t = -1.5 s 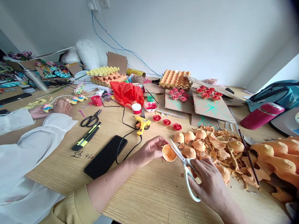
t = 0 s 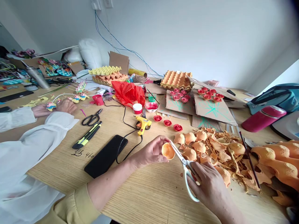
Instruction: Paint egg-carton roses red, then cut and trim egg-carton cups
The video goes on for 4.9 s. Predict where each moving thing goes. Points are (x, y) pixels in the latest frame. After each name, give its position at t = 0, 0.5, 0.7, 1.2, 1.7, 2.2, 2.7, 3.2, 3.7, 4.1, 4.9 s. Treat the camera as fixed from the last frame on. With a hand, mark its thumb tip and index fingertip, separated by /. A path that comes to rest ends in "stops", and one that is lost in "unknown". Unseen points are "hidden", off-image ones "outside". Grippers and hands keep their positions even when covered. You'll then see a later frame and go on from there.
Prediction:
white-handled scissors: (185, 164) (186, 164) (186, 165) (186, 164) (186, 165) (186, 165) (186, 167) (186, 167) (185, 169) (185, 170) (195, 164)
round orange egg-carton cup: (168, 151) (171, 157) (171, 156) (169, 152) (170, 158) (168, 154) (169, 158) (168, 158) (168, 161) (164, 161) (166, 148)
left hand: (168, 158)/(169, 144) (171, 167)/(171, 152) (170, 165)/(172, 151) (166, 154)/(170, 147) (166, 156)/(173, 153) (165, 158)/(171, 149) (166, 159)/(173, 154) (165, 155)/(171, 154) (164, 156)/(172, 160) (162, 152)/(170, 163) (168, 158)/(166, 143)
right hand: (185, 173)/(194, 180) (185, 172)/(193, 176) (185, 174)/(194, 179) (185, 173)/(196, 180) (184, 175)/(194, 180) (184, 175)/(195, 181) (184, 176)/(195, 181) (184, 176)/(194, 181) (183, 178)/(194, 183) (185, 178)/(194, 185) (190, 169)/(194, 176)

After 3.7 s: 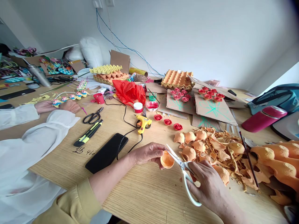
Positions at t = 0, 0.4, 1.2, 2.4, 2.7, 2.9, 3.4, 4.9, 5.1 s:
white-handled scissors: (184, 167) (184, 168) (194, 162) (193, 163) (192, 164) (192, 164) (191, 164) (188, 161) (189, 160)
round orange egg-carton cup: (167, 159) (164, 159) (165, 147) (163, 144) (163, 144) (163, 144) (162, 143) (163, 145) (164, 143)
left hand: (164, 154)/(172, 158) (162, 150)/(170, 161) (168, 157)/(166, 142) (163, 153)/(165, 136) (165, 151)/(166, 137) (164, 149)/(167, 135) (162, 149)/(164, 135) (170, 154)/(168, 141) (169, 153)/(168, 139)
right hand: (183, 176)/(193, 181) (184, 176)/(193, 183) (189, 167)/(194, 174) (187, 169)/(191, 176) (187, 170)/(192, 176) (186, 170)/(192, 177) (186, 169)/(192, 177) stops

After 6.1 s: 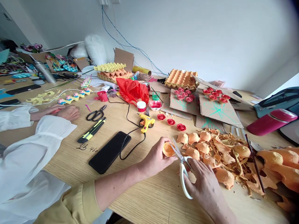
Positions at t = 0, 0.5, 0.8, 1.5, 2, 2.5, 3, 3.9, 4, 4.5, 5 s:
round orange egg-carton cup: (169, 149) (170, 151) (170, 151) (170, 152) (170, 149) (172, 155) (170, 150) (171, 157) stops
left hand: (178, 158)/(172, 145) (179, 159)/(175, 148) (179, 160)/(175, 149) (177, 161)/(174, 150) (176, 161)/(176, 148) (176, 165)/(178, 154) (174, 163)/(176, 150) (174, 171)/(174, 156) (174, 170)/(174, 156) (172, 170)/(172, 157) (171, 171)/(172, 153)
right hand: (180, 170)/(186, 172) (180, 169)/(185, 168) (181, 170)/(188, 176) (183, 173)/(194, 180) (186, 172)/(195, 177) (185, 173)/(194, 177) (187, 172)/(196, 179) (185, 173)/(191, 176) (185, 173)/(192, 176) (185, 175)/(194, 181) (187, 173)/(195, 180)

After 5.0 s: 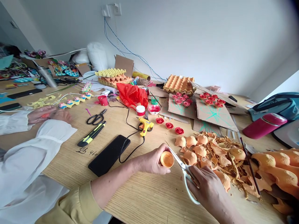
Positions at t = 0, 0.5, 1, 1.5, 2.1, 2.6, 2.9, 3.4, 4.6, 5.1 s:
round orange egg-carton cup: (167, 160) (170, 154) (168, 149) (161, 137) (162, 144) (163, 145) (160, 146) (160, 146) (164, 148) (165, 146)
left hand: (169, 173)/(170, 156) (171, 165)/(175, 152) (169, 157)/(171, 146) (163, 143)/(164, 133) (169, 153)/(166, 142) (164, 151)/(166, 139) (163, 154)/(164, 140) (162, 151)/(161, 143) (167, 154)/(169, 143) (166, 154)/(167, 135)
right hand: (184, 175)/(193, 182) (186, 172)/(195, 179) (186, 172)/(196, 180) (183, 179)/(192, 186) (184, 172)/(193, 183) (181, 173)/(188, 185) (182, 172)/(188, 185) (188, 169)/(184, 180) (177, 176)/(182, 185) (177, 174)/(182, 183)

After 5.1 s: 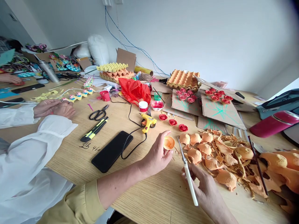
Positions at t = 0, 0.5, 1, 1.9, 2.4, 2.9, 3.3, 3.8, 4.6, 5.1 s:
white-handled scissors: (186, 166) (189, 166) (189, 167) (187, 164) (185, 164) (187, 163) (189, 161) (191, 162) (191, 163) (196, 160)
round orange egg-carton cup: (169, 143) (166, 140) (163, 144) (167, 144) (171, 152) (172, 151) (171, 146) (170, 147) (164, 143) (164, 141)
left hand: (170, 151)/(171, 132) (168, 147)/(170, 136) (164, 150)/(165, 139) (173, 151)/(168, 140) (184, 164)/(169, 147) (185, 162)/(176, 146) (179, 155)/(176, 144) (176, 155)/(172, 145) (166, 149)/(167, 138) (162, 137)/(164, 132)
right hand: (181, 172)/(186, 181) (184, 170)/(188, 180) (184, 170)/(189, 181) (183, 170)/(192, 179) (183, 172)/(187, 176) (184, 171)/(189, 175) (186, 168)/(191, 173) (187, 170)/(189, 170) (186, 171)/(190, 171) (192, 168)/(197, 172)

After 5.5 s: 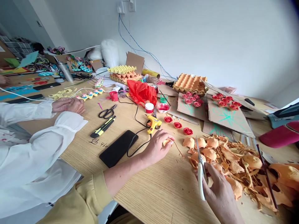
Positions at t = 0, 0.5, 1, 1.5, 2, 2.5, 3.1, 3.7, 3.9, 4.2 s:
white-handled scissors: (200, 163) (201, 162) (215, 157) (216, 156) (222, 160) (217, 158) (196, 165) (195, 167) stops
rough-edged orange egg-carton cup: (189, 142) (189, 142) (189, 142) (189, 142) (190, 142) (183, 132) (176, 139) (177, 139) (179, 141) (183, 147)
right hand: (195, 170)/(200, 176) (198, 170)/(202, 175) (209, 167)/(215, 175) (211, 167)/(215, 175) (216, 167)/(218, 172) (212, 167)/(216, 176) (193, 169)/(203, 182) (190, 171)/(194, 180) stops

